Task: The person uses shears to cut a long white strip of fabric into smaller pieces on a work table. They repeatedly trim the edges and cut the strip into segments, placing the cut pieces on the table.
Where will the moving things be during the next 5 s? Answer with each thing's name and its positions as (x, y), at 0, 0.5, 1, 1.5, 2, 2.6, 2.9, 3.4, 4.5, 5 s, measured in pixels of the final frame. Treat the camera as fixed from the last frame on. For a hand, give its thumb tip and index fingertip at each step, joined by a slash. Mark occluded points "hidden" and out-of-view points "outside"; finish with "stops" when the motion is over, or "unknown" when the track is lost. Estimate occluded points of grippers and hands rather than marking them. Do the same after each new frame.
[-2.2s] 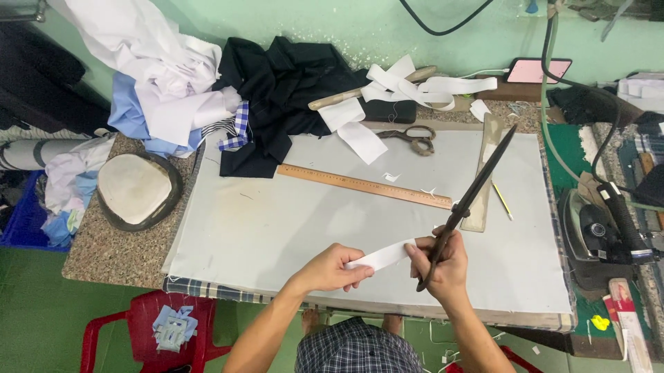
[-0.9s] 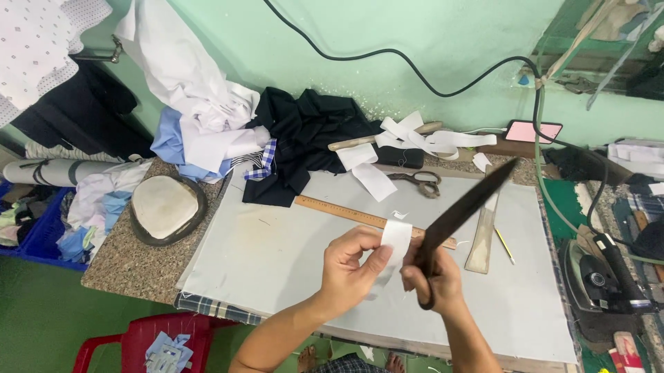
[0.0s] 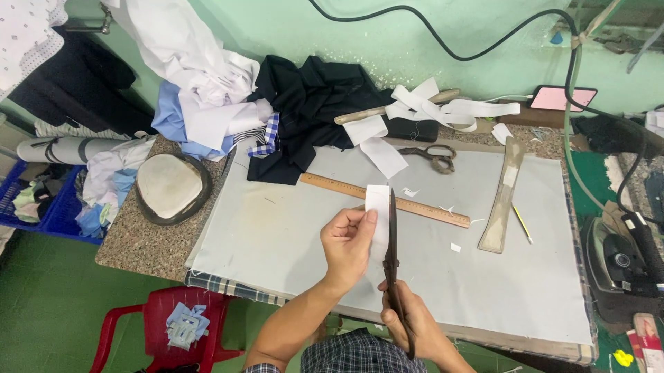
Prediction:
white fabric strip: (378, 216) (378, 220) (375, 223) (374, 224) (377, 226) (386, 233) (385, 232) stops
left hand: (371, 214)/(372, 224) (372, 220)/(372, 230) (367, 223)/(369, 233) (367, 223)/(368, 230) (372, 224)/(372, 232) (381, 233)/(379, 244) (379, 233)/(378, 244) (377, 235)/(375, 243) (376, 237)/(374, 245) (380, 240)/(376, 250)
right hand: (385, 312)/(376, 294) (382, 314)/(379, 297) (382, 316)/(378, 298) (381, 314)/(378, 299) (371, 323)/(372, 293) stops

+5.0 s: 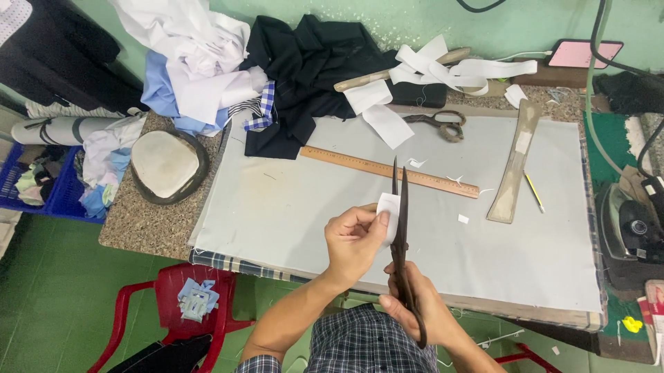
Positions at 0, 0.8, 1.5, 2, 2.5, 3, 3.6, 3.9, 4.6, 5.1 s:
white fabric strip: (389, 213) (386, 215) (388, 213) (386, 213) (383, 213) (383, 214) (382, 214) (381, 216) (378, 218) (374, 220)
right hand: (380, 298)/(384, 277) (381, 296)/(387, 279) (379, 297)/(385, 276) (380, 294)/(387, 278) (382, 292)/(389, 280) (385, 291)/(393, 280) (387, 291)/(394, 279) (389, 291)/(397, 281) stops

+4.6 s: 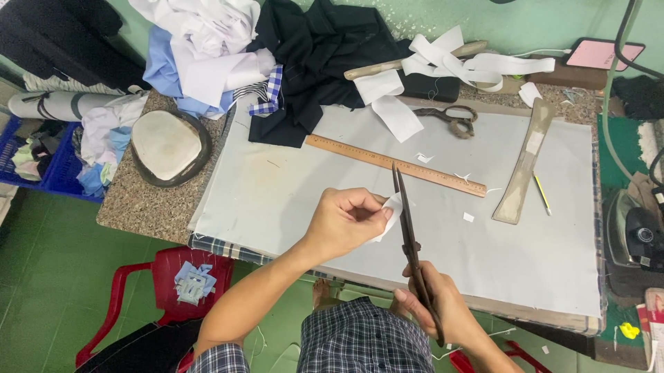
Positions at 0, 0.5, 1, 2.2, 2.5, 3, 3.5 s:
large dark tailor's shears: (411, 249) (412, 249) (410, 249) (408, 250) (425, 241) (626, 143) (493, 194)
white fabric strip: (391, 214) (387, 216) (382, 218) (372, 222) (377, 223) (464, 218) (389, 235)
left hand: (389, 213)/(383, 222) (388, 213)/(381, 222) (385, 213)/(377, 221) (376, 214)/(368, 220) (387, 212)/(387, 212) (427, 277)/(423, 286) (353, 209)/(382, 187)
right hand: (396, 290)/(405, 282) (397, 289)/(405, 281) (397, 289)/(404, 281) (396, 291)/(404, 284) (405, 288)/(412, 274) (497, 187)/(546, 170) (447, 239)/(463, 234)

